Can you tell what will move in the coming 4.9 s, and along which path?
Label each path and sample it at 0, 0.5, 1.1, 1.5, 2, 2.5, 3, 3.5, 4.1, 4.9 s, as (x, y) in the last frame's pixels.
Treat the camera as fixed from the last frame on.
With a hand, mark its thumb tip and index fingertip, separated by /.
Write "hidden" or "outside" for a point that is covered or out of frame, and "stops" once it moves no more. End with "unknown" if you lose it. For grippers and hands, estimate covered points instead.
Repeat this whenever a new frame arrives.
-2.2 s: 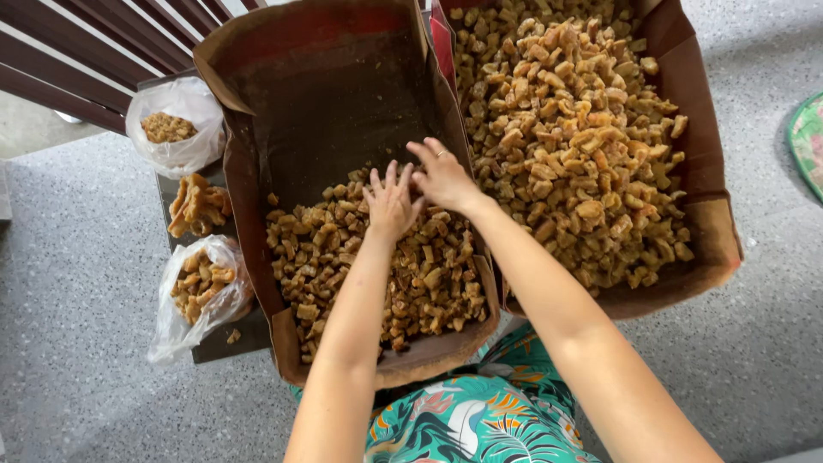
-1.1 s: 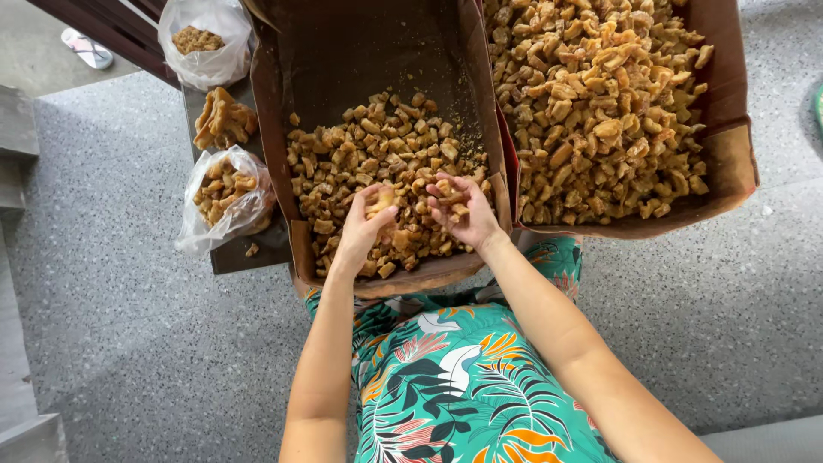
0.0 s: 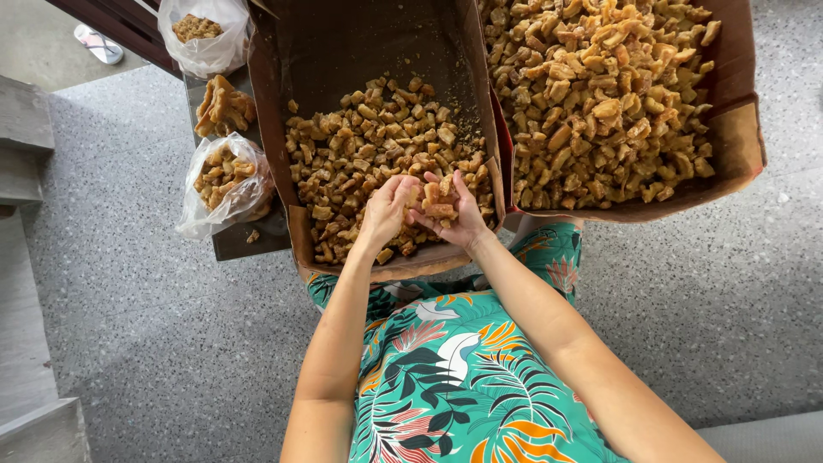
handful of golden fried pork cracklings: (438, 202) (441, 197) (437, 197) (436, 200) (432, 207) (444, 202) (442, 197) (479, 160) hidden hidden
left hand: (408, 178)/(418, 180) (434, 216)/(423, 206) (401, 191)/(395, 182) (419, 193)/(431, 181) (411, 182)/(417, 196) (432, 187)/(438, 174) (433, 193)/(423, 160) (381, 199)/(365, 177) (411, 229)/(400, 194) (419, 214)/(422, 170)
right hand: (460, 172)/(426, 175) (462, 171)/(430, 170) (456, 171)/(435, 165) (463, 167)/(427, 168) (427, 194)/(418, 186) (469, 167)/(427, 168) (467, 165)/(426, 168) (501, 133)/(468, 143) (504, 98)/(495, 105) (454, 159)/(421, 159)

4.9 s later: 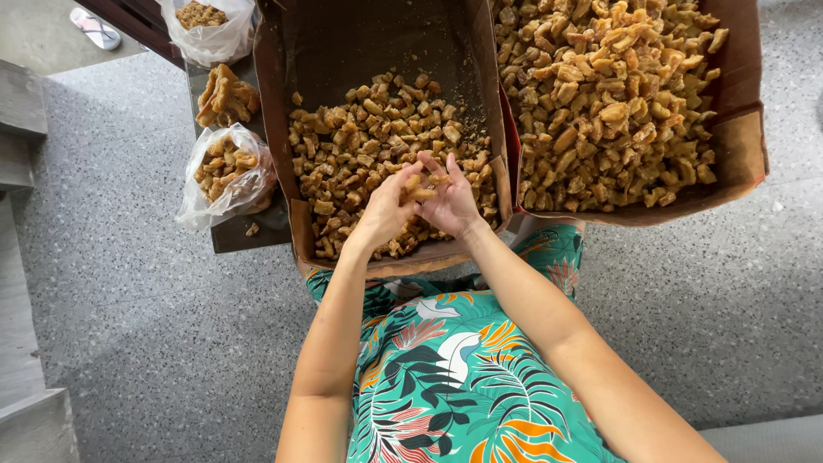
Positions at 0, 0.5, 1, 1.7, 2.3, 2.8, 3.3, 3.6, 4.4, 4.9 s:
handful of golden fried pork cracklings: (419, 188) (434, 188) (498, 150) (460, 189) (452, 191) (509, 107) (492, 140) (456, 182) (445, 196) (451, 194)
left hand: (417, 209)/(422, 165) (412, 211)/(423, 147) (434, 181)/(441, 151) (386, 188)/(384, 175) (401, 165)/(402, 156) (476, 196)/(480, 151) (420, 199)/(417, 191) (389, 180)/(387, 172) (415, 181)/(422, 156) (402, 184)/(409, 164)
right hand: (453, 155)/(421, 154) (452, 158)/(422, 155) (529, 110)/(494, 112) (484, 156)/(454, 152) (472, 157)/(439, 159) (529, 63)/(499, 70) (512, 101)/(487, 100) (473, 150)/(447, 147) (465, 162)/(435, 158) (466, 166)/(443, 161)

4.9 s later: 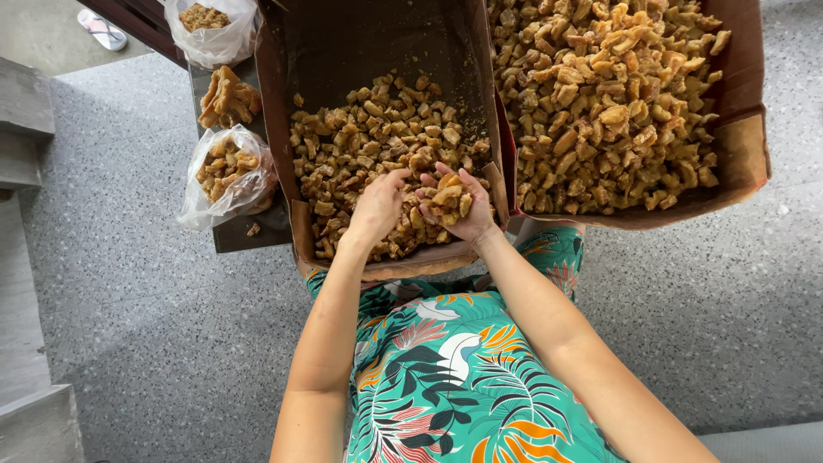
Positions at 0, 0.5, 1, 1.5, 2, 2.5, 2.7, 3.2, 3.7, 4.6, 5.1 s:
handful of golden fried pork cracklings: (449, 199) (506, 136) hidden hidden hidden hidden hidden hidden hidden hidden hidden
handful of golden fried pork cracklings: hidden hidden hidden hidden hidden (436, 181) (433, 185) (432, 193) (434, 195) stops
left hand: (399, 190)/(406, 170) (378, 211)/(373, 191) (387, 196)/(375, 168) (413, 196)/(400, 171) (393, 197)/(391, 181) (399, 174)/(399, 159) (423, 190)/(414, 161) (409, 171)/(409, 158) (404, 195)/(399, 187) (394, 183)/(390, 170) (412, 191)/(394, 186)
right hand: (463, 171)/(440, 166) (518, 105)/(508, 108) (555, 58)/(539, 60) (422, 178)/(425, 155) (419, 209)/(412, 189) (471, 155)/(434, 154) (468, 160)/(425, 165) (461, 166)/(423, 166) (454, 172)/(430, 167) (451, 168)/(415, 173) (459, 168)/(418, 170)

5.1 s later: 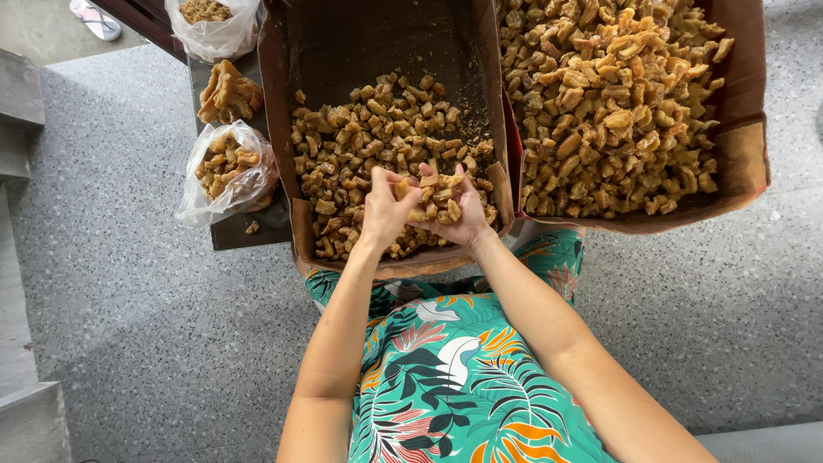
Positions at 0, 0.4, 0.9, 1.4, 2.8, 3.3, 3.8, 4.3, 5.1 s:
handful of golden fried pork cracklings: (435, 198) (451, 191) hidden hidden hidden hidden hidden hidden hidden
handful of golden fried pork cracklings: hidden hidden hidden hidden (434, 201) (433, 208) (430, 198) (450, 192) (449, 197)
left hand: (415, 188)/(397, 182) (426, 189)/(415, 168) (360, 129)/(350, 113) (409, 128)/(393, 102) (420, 183)/(425, 177) (422, 192)/(427, 180) (412, 175)/(425, 175) (393, 174)/(385, 155) (410, 195)/(409, 182)
right hand: (461, 165)/(421, 166) (476, 157)/(445, 163) (649, 23)/(702, 3) (404, 132)/(415, 102) (462, 169)/(422, 173) (454, 174)/(420, 179) (454, 170)/(421, 175) (473, 169)/(444, 164) (476, 172)/(443, 168)

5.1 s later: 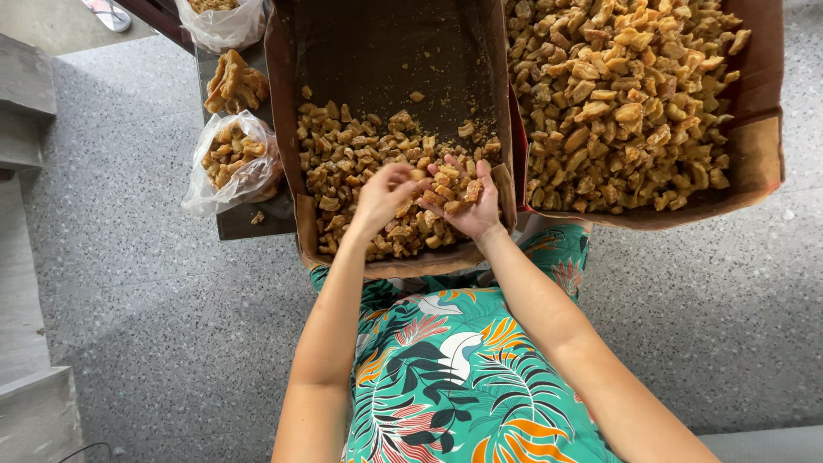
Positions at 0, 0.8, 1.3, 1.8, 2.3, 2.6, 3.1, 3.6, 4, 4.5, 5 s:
handful of golden fried pork cracklings: (454, 186) (467, 181) (464, 181) (461, 184) (461, 185) (529, 137) hidden hidden hidden hidden hidden
left hand: (414, 184)/(413, 171) (399, 192)/(413, 174) (417, 183)/(418, 158) (434, 183)/(437, 166) (385, 172)/(386, 155) (332, 177)/(324, 161) (381, 174)/(354, 146) (386, 193)/(368, 175) (431, 215)/(425, 184) (411, 210)/(440, 173) (436, 202)/(450, 161)
right hand: (482, 162)/(448, 157) (492, 159)/(463, 154) (487, 159)/(456, 149) (484, 159)/(455, 153) (477, 165)/(456, 152) (551, 119)/(532, 113) (635, 32)/(667, 15) (442, 189)/(438, 184) (457, 174)/(443, 169) (474, 163)/(434, 163) (468, 167)/(436, 165)

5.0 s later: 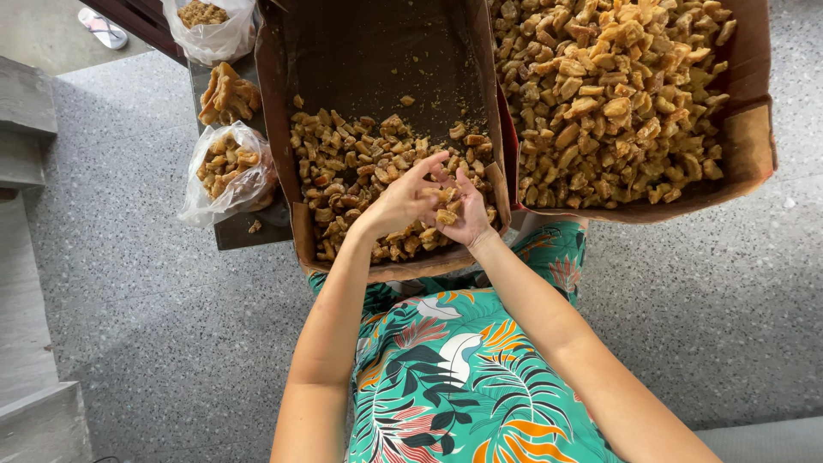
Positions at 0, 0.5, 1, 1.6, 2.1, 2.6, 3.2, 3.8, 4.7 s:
handful of golden fried pork cracklings: (446, 205) (460, 189) (457, 186) (452, 190) (456, 187) (451, 195) (448, 197) (450, 192) hidden
left hand: (431, 201)/(443, 160) (417, 221)/(418, 192) (382, 204)/(387, 185) (408, 181)/(429, 162) (414, 224)/(417, 193) (430, 185)/(440, 170) (434, 172)/(438, 150) (399, 234)/(377, 189) (404, 221)/(407, 201)
right hand: (462, 165)/(430, 165) (475, 161)/(463, 165) (475, 161)/(456, 157) (479, 161)/(447, 160) (485, 159)/(455, 158) (470, 163)/(437, 158) (465, 165)/(432, 164) (466, 161)/(445, 166) (490, 114)/(477, 115)

